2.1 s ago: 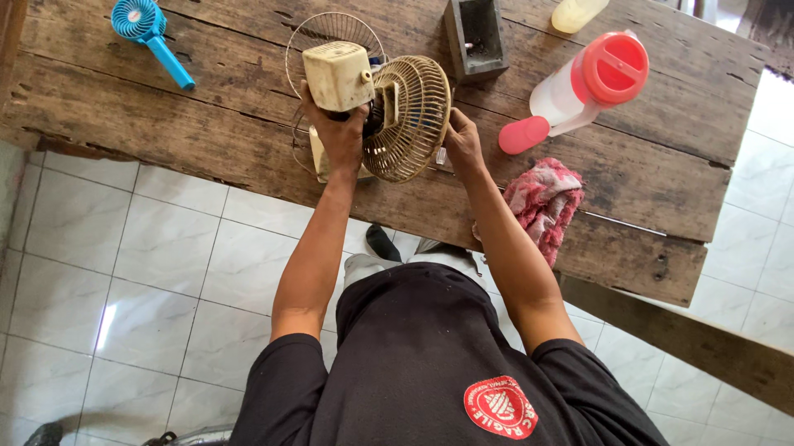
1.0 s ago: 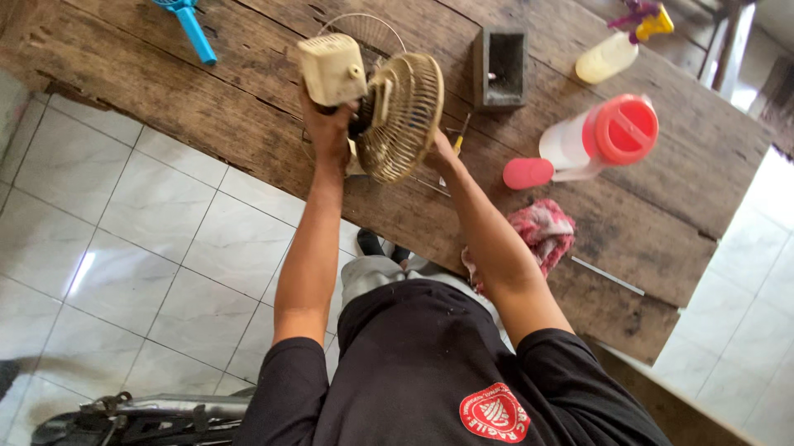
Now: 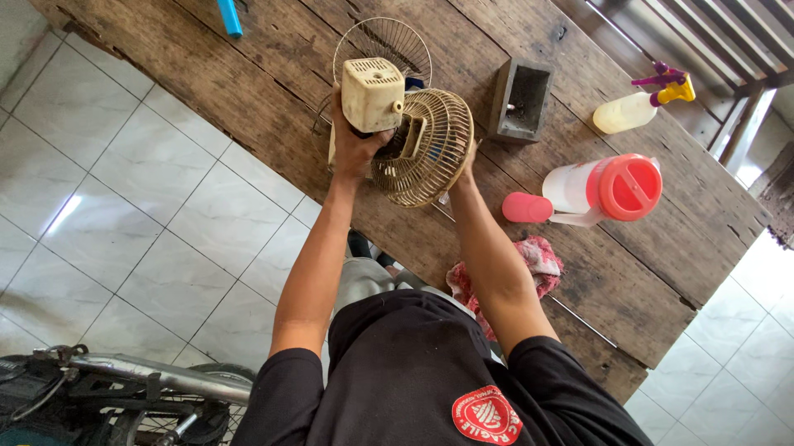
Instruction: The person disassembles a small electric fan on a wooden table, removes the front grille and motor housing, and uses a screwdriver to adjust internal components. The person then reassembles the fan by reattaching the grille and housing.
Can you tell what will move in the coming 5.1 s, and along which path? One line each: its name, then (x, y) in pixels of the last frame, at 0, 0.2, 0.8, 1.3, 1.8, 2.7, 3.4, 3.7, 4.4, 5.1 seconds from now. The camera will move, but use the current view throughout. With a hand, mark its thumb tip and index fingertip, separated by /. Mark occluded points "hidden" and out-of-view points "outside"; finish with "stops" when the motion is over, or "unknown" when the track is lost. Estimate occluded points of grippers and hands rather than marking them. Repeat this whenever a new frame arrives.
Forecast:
beige electric table fan: (397, 133) (393, 136) (411, 134) (431, 139) (432, 135) (436, 129) (437, 127) (438, 125) stops
small dirty grey and yellow rag: (413, 84) (426, 88) (474, 102) (482, 104) (488, 120) (506, 146) (508, 157) (505, 159) (505, 149) (510, 142)
left hand: (392, 131)/(337, 82) (378, 132)/(335, 88) (424, 126)/(359, 80) (444, 121)/(419, 84) (487, 194)/(473, 144) (488, 184)/(472, 139) (492, 181)/(468, 133) (490, 179)/(469, 132) (491, 168)/(473, 128) (491, 172)/(478, 129)
right hand: (449, 113)/(443, 100) (469, 112)/(467, 104) (487, 90)/(483, 80) (496, 113)/(493, 104) (495, 142)/(492, 132) (493, 140)/(501, 131) (519, 145)/(519, 142) (505, 150)/(505, 143) (517, 143)/(515, 128) (524, 136)/(518, 120)

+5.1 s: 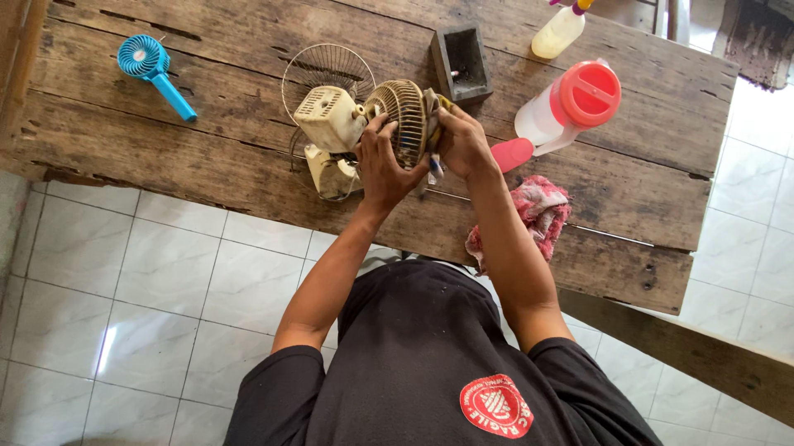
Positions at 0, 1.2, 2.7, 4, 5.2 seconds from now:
small dirty grey and yellow rag: (433, 120) hidden (400, 115) (423, 94) (427, 132)
left hand: (426, 155)/(394, 121) (423, 164)/(382, 125) (435, 182)/(385, 135) (419, 159)/(379, 134) (421, 158)/(377, 127)
right hand: (443, 109)/(431, 97) (405, 152)/(406, 158) (405, 126)/(405, 125) (425, 91)/(426, 82) (415, 134)/(421, 131)

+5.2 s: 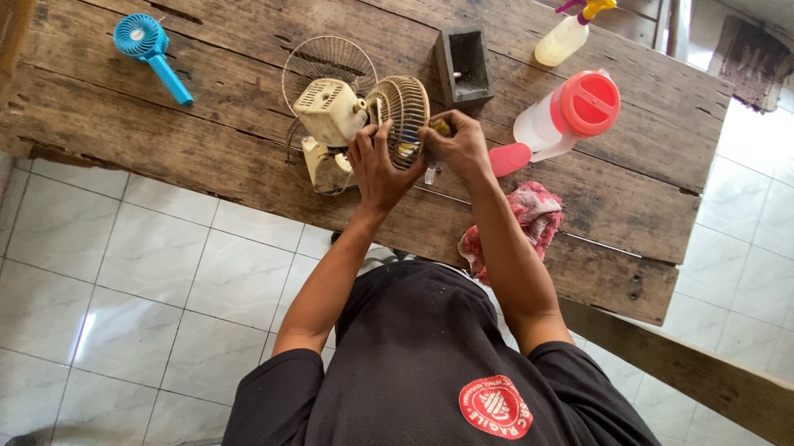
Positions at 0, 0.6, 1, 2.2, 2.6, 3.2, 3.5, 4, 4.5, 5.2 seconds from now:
beige electric table fan: (361, 126) (360, 127) (361, 123) (400, 128) (409, 129) (404, 131) stops
small dirty grey and yellow rag: (437, 129) (427, 122) (434, 109) (456, 124) (451, 129) (467, 143) (442, 140) (449, 133) (462, 124) (456, 142)
left hand: (430, 155)/(387, 122) (424, 153)/(390, 125) (425, 159)/(391, 124) (461, 181)/(433, 135) (461, 189)/(434, 134) stops
right hand: (425, 131)/(430, 128) (428, 124)/(429, 120) (432, 108)/(436, 99) (465, 136)/(458, 133) (458, 149)/(452, 136) (464, 152)/(466, 139) (453, 150)/(445, 136) (452, 137)/(461, 137) (468, 131)/(466, 115) (459, 155)/(450, 143)

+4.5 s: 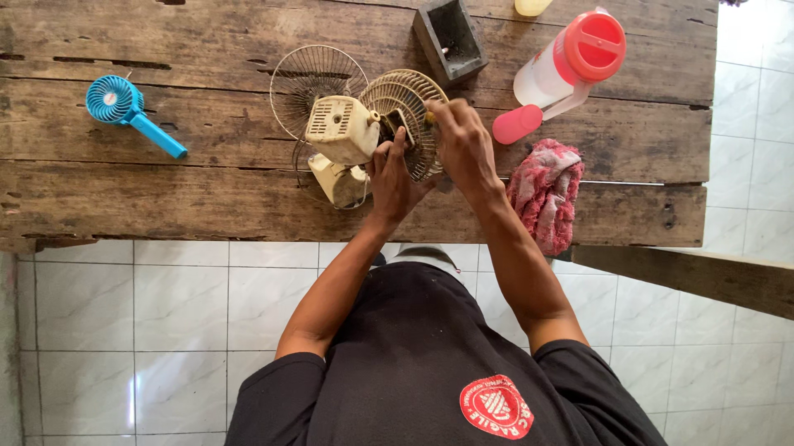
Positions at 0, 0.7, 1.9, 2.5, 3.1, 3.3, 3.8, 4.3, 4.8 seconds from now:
beige electric table fan: (373, 134) (374, 137) (372, 137) (370, 138) (360, 145) (347, 154) (342, 160) (326, 164) (326, 171)
small dirty grey and yellow rag: (431, 118) (430, 136) (412, 98) (404, 94) (407, 94) (412, 117) (430, 149) (401, 131) (411, 165)
left hand: (445, 183)/(398, 133) (444, 182)/(402, 135) (441, 181)/(407, 135) (439, 182)/(407, 136) (424, 182)/(391, 142) (432, 177)/(378, 142) (414, 180)/(375, 150) (397, 183)/(362, 162) (400, 179)/(359, 167)
right hand: (438, 123)/(432, 108) (436, 148)/(424, 139) (410, 114)/(411, 107) (397, 101)/(404, 91) (401, 91)/(403, 83) (395, 101)/(393, 97) (391, 131)/(383, 119) (389, 138)/(384, 127) (400, 148)/(389, 142)

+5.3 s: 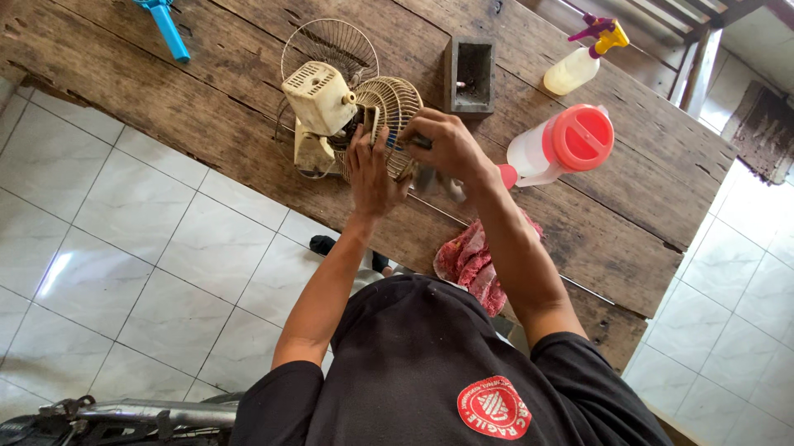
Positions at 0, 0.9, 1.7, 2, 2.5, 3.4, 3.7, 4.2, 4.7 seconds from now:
small dirty grey and yellow rag: (434, 161) (438, 162) (426, 110) (429, 114) (434, 121) (414, 121) (429, 131) (425, 127) (422, 142)
left hand: (414, 161)/(385, 128) (423, 161)/(386, 127) (412, 165)/(382, 132) (410, 171)/(381, 134) (414, 176)/(385, 142) (406, 171)/(383, 142) (403, 192)/(352, 151) (389, 177)/(348, 147) (393, 172)/(358, 147)
right hand: (406, 149)/(405, 136) (435, 154)/(431, 142) (421, 94)/(415, 86) (389, 118)/(388, 115) (428, 120)/(420, 115) (400, 126)/(395, 115) (413, 107)/(418, 92) (407, 94)/(420, 97) (380, 147)/(372, 139)

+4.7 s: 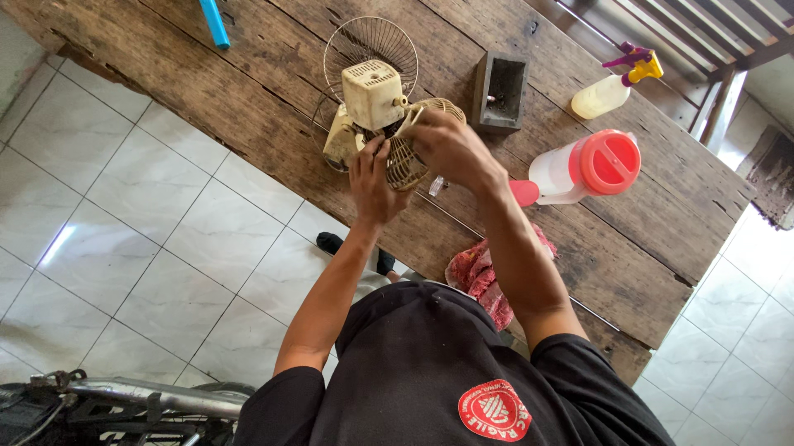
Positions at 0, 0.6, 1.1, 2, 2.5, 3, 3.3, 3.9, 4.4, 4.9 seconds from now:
beige electric table fan: (395, 124) (391, 120) (396, 116) (395, 109) (401, 99) (406, 93) (403, 92) (407, 93) (415, 92) (442, 95)
small dirty grey and yellow rag: (449, 146) (445, 165) (449, 151) (465, 160) (467, 125) (436, 163) (432, 167) (427, 177) (441, 158) (475, 152)
left hand: (416, 173)/(386, 144) (432, 167)/(402, 134) (433, 172)/(412, 138) (437, 161)/(407, 125) (447, 147)/(404, 107) (444, 147)/(402, 109) (445, 150)/(401, 107) (443, 146)/(405, 107) (445, 147)/(415, 105) (474, 150)/(439, 112)
right hand: (409, 145)/(402, 137) (425, 136)/(424, 133) (433, 120)/(440, 120) (448, 131)/(450, 122) (477, 116)/(471, 112) (453, 123)/(434, 115) (458, 124)/(444, 104) (457, 129)/(418, 149) (476, 124)/(425, 123) (496, 137)/(464, 122)

